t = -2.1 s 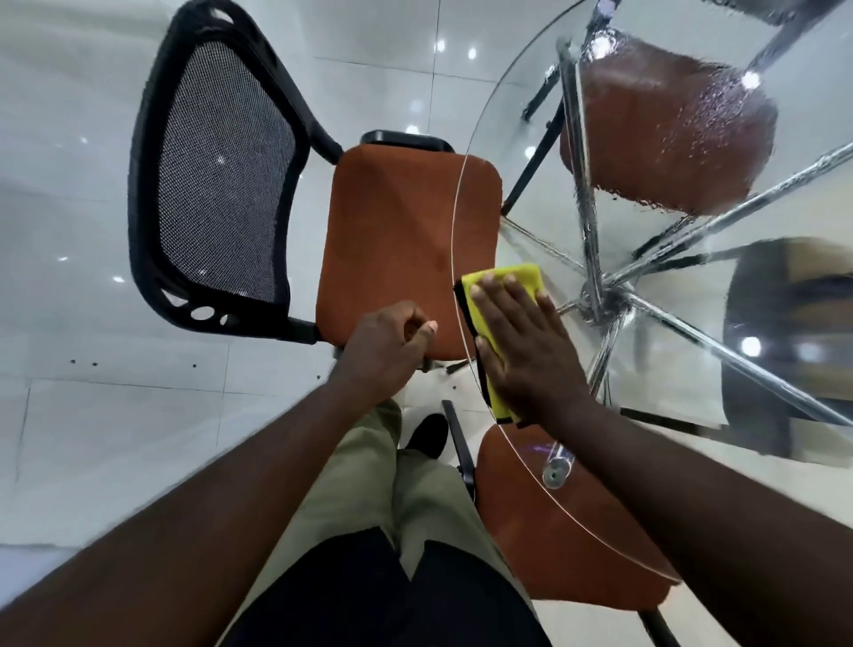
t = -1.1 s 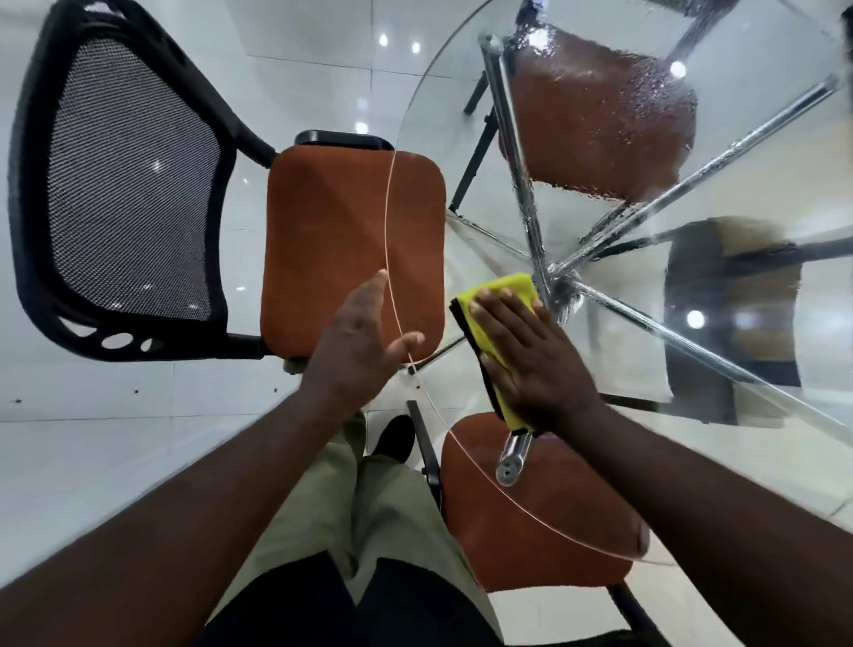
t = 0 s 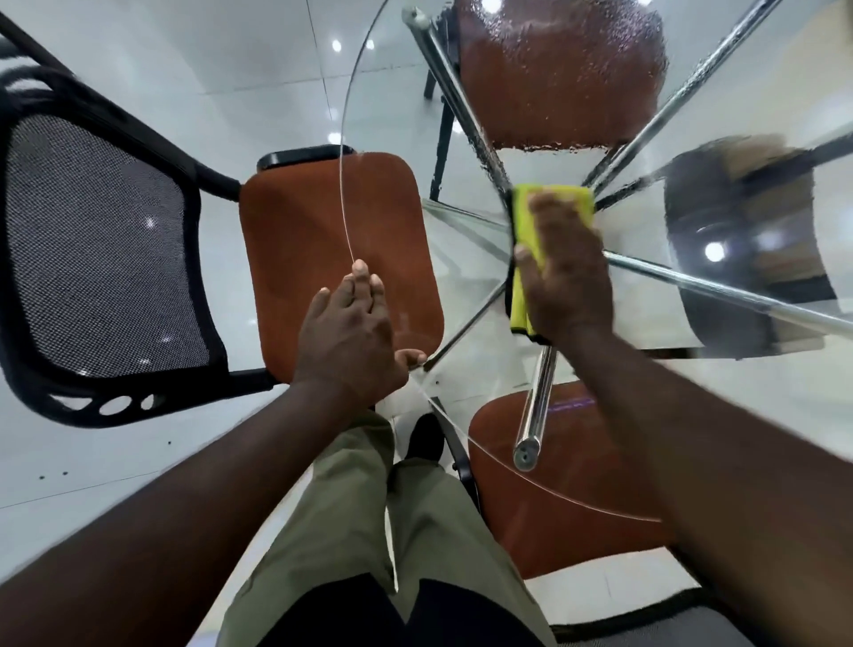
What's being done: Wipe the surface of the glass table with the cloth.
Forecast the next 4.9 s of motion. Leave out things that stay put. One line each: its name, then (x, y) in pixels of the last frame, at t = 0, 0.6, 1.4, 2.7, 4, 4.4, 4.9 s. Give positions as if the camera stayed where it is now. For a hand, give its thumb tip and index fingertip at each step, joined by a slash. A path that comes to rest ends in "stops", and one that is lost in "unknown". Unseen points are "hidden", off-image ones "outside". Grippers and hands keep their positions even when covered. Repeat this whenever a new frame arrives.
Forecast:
yellow cloth with black trim: (549, 259) (534, 301) (650, 299) (625, 238) (628, 367) (602, 391) (705, 451)
left hand: (425, 347)/(369, 270) (427, 355)/(373, 273) (521, 336)/(501, 264) stops
right hand: (527, 248)/(541, 201) (506, 289)/(525, 237) (619, 282)/(660, 236) (602, 230)/(620, 183) (610, 382)/(607, 334) (570, 391)/(603, 341) (667, 418)/(728, 409)

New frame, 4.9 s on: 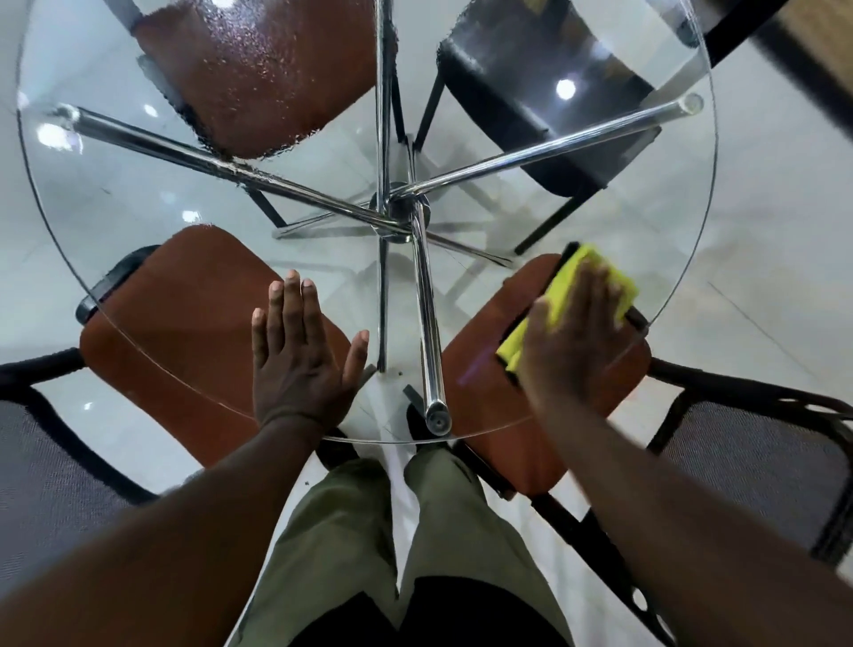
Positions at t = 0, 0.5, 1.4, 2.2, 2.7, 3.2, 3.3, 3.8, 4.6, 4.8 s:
yellow cloth with black trim: (566, 313) (484, 314) (245, 283) (120, 248) (52, 214) (100, 183) (55, 173) (90, 151) (179, 187) (234, 119)
left hand: (357, 335)/(299, 284) (342, 345)/(294, 286) (120, 354)/(134, 344) (9, 343)/(139, 334) (96, 299)/(99, 301) (115, 307)/(100, 303) (119, 306)/(105, 302) (131, 306)/(116, 307) (128, 238)/(51, 199) (166, 218)/(101, 183)
right hand: (523, 307)/(563, 266) (453, 307)/(495, 264) (215, 311)/(197, 249) (104, 277)/(48, 230) (43, 236)/outside (81, 205)/(19, 159) (41, 194)/outside (77, 182)/(33, 130) (176, 197)/(131, 150) (210, 151)/(188, 91)

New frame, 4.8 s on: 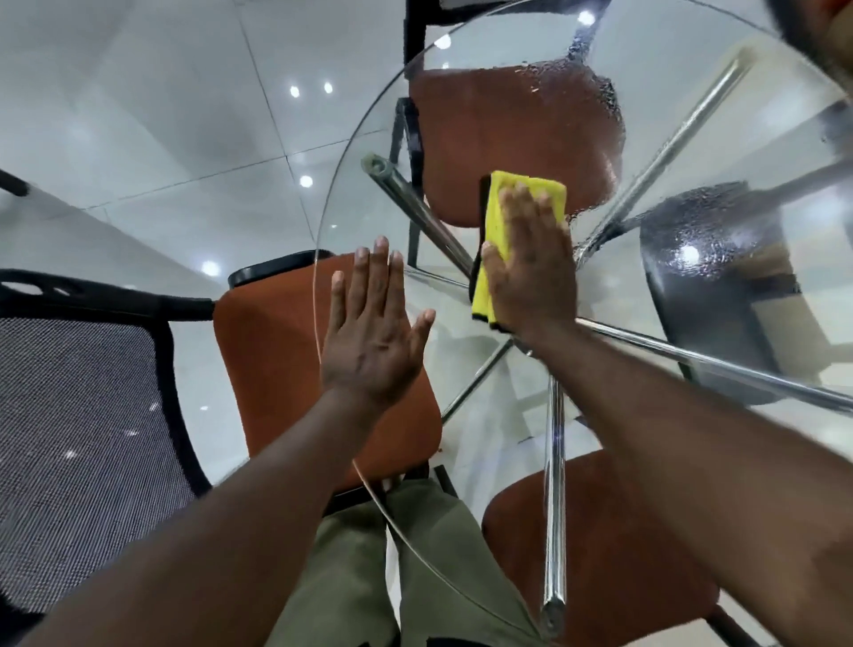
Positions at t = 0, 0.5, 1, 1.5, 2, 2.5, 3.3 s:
yellow cloth with black trim: (518, 249) (547, 288) (594, 247) (585, 282) (532, 277) (573, 257) (644, 281)
right hand: (481, 263)/(494, 207) (533, 301)/(530, 244) (577, 251)/(612, 213) (553, 270)/(595, 230) (522, 281)/(529, 225) (557, 260)/(575, 211) (620, 283)/(646, 245)

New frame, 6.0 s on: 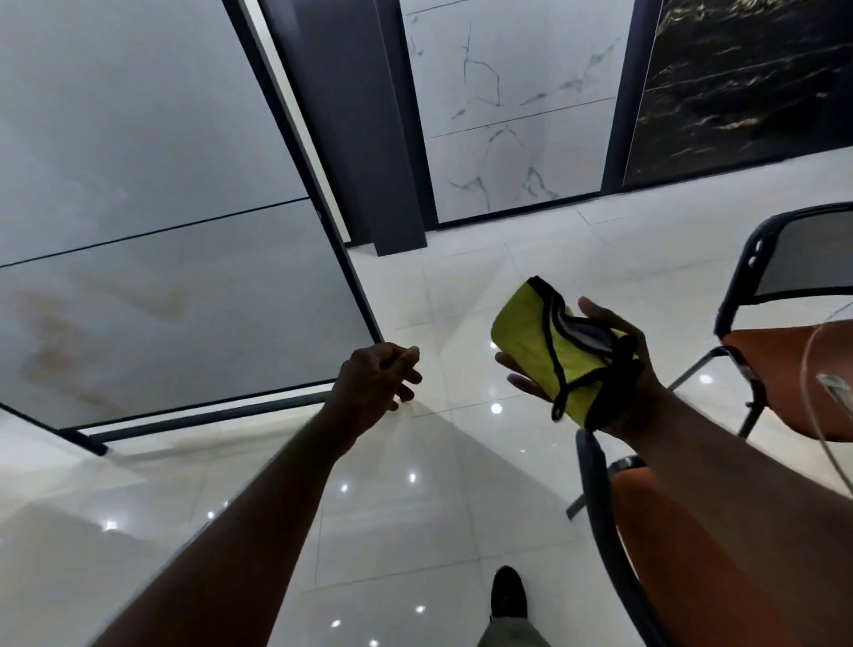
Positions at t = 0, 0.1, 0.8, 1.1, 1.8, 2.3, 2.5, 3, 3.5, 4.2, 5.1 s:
yellow cloth with black trim: (562, 355) (535, 334) (596, 206) (661, 204) (836, 335) outside outside outside outside outside outside
left hand: (414, 344)/(416, 362) (412, 324)/(412, 341) (486, 183)/(484, 194) (563, 154)/(556, 163) (770, 201)/(758, 209) (837, 267)/(823, 266) (841, 293)/(830, 292) (835, 307)/(834, 309) (843, 289)/(830, 311) (835, 269)/(823, 292) outside
right hand: (553, 308)/(517, 313) (526, 314)/(508, 304) (580, 209)/(587, 175) (638, 207)/(667, 175) (812, 324)/outside (846, 372)/outside outside outside outside (836, 317)/outside outside

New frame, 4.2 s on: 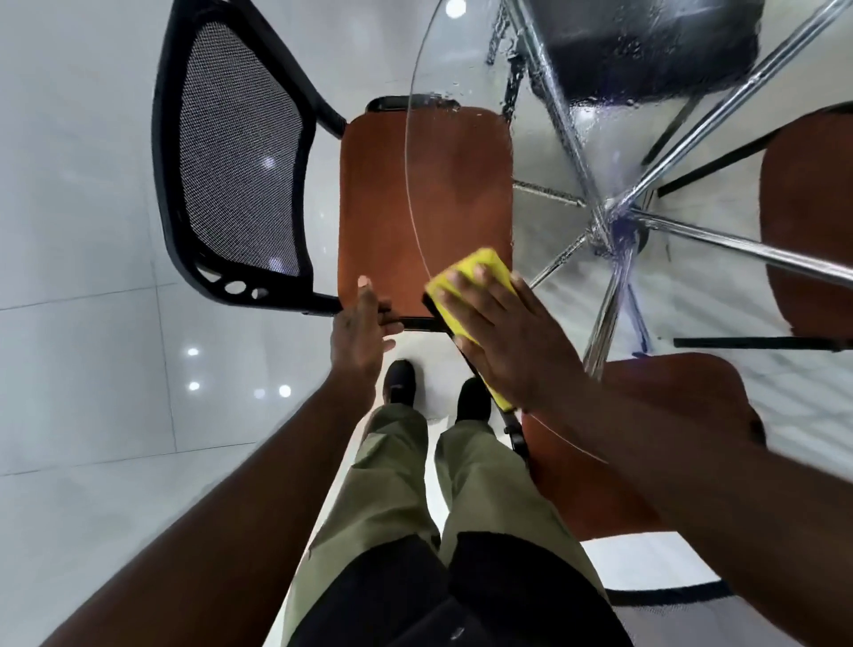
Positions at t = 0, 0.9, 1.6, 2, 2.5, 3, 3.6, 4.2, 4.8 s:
yellow cloth with black trim: (485, 323) (540, 317) (652, 238) (648, 220) (662, 203) (704, 201) (571, 212) (465, 206) (428, 160)
left hand: (363, 277)/(397, 304) (444, 261)/(456, 290) (441, 253)/(436, 272) (441, 252)/(436, 276) (441, 251)/(435, 276) (442, 250)/(433, 276) (462, 266)/(433, 271) (476, 314)/(413, 244) (474, 314)/(413, 240)
right hand: (469, 340)/(454, 294) (514, 311)/(521, 262) (605, 228)/(642, 182) (598, 209)/(627, 162) (641, 199)/(655, 148) (664, 183)/(712, 146) (538, 207)/(557, 158) (444, 197)/(432, 147) (403, 171)/(387, 125)

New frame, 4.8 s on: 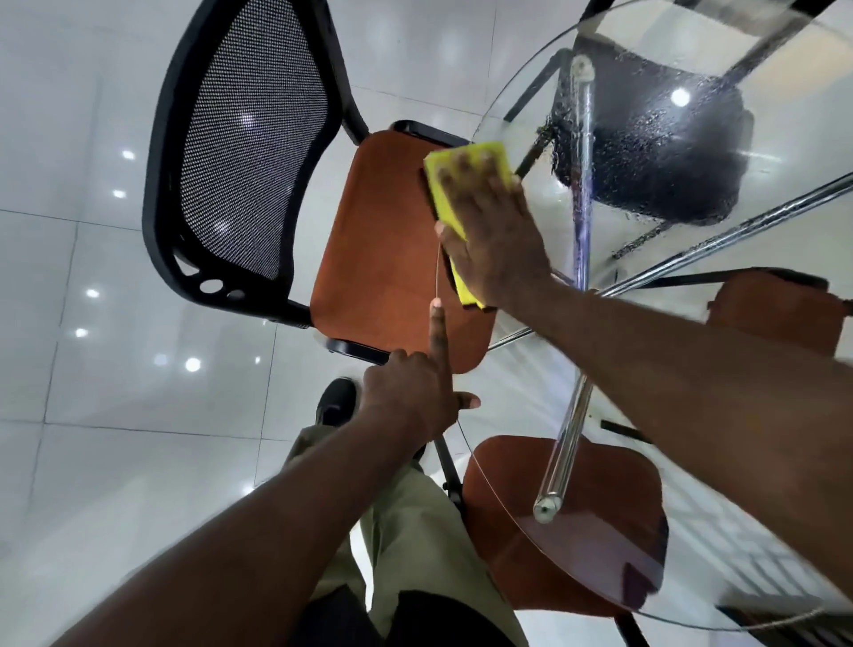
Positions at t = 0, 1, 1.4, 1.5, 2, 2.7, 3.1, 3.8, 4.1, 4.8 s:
yellow cloth with black trim: (475, 224) (563, 293) (598, 284) (606, 295) (627, 320) (754, 349) (767, 358) (676, 537) (657, 552) (597, 575)
left hand: (478, 393)/(438, 300) (484, 399)/(453, 343) (487, 402)/(455, 342) (489, 405)/(452, 345) (561, 342)/(535, 308) (586, 375)/(613, 313) (583, 374)/(610, 312) (585, 392)/(609, 319) (578, 390)/(608, 319) (676, 538)/(717, 501)
right hand: (446, 227)/(443, 174) (547, 287)/(540, 239) (587, 275)/(610, 233) (583, 272)/(613, 230) (632, 313)/(670, 278) (746, 325)/(785, 311) (758, 331)/(793, 313) (666, 507)/(722, 507) (653, 522)/(700, 515) (632, 582)/(639, 632)

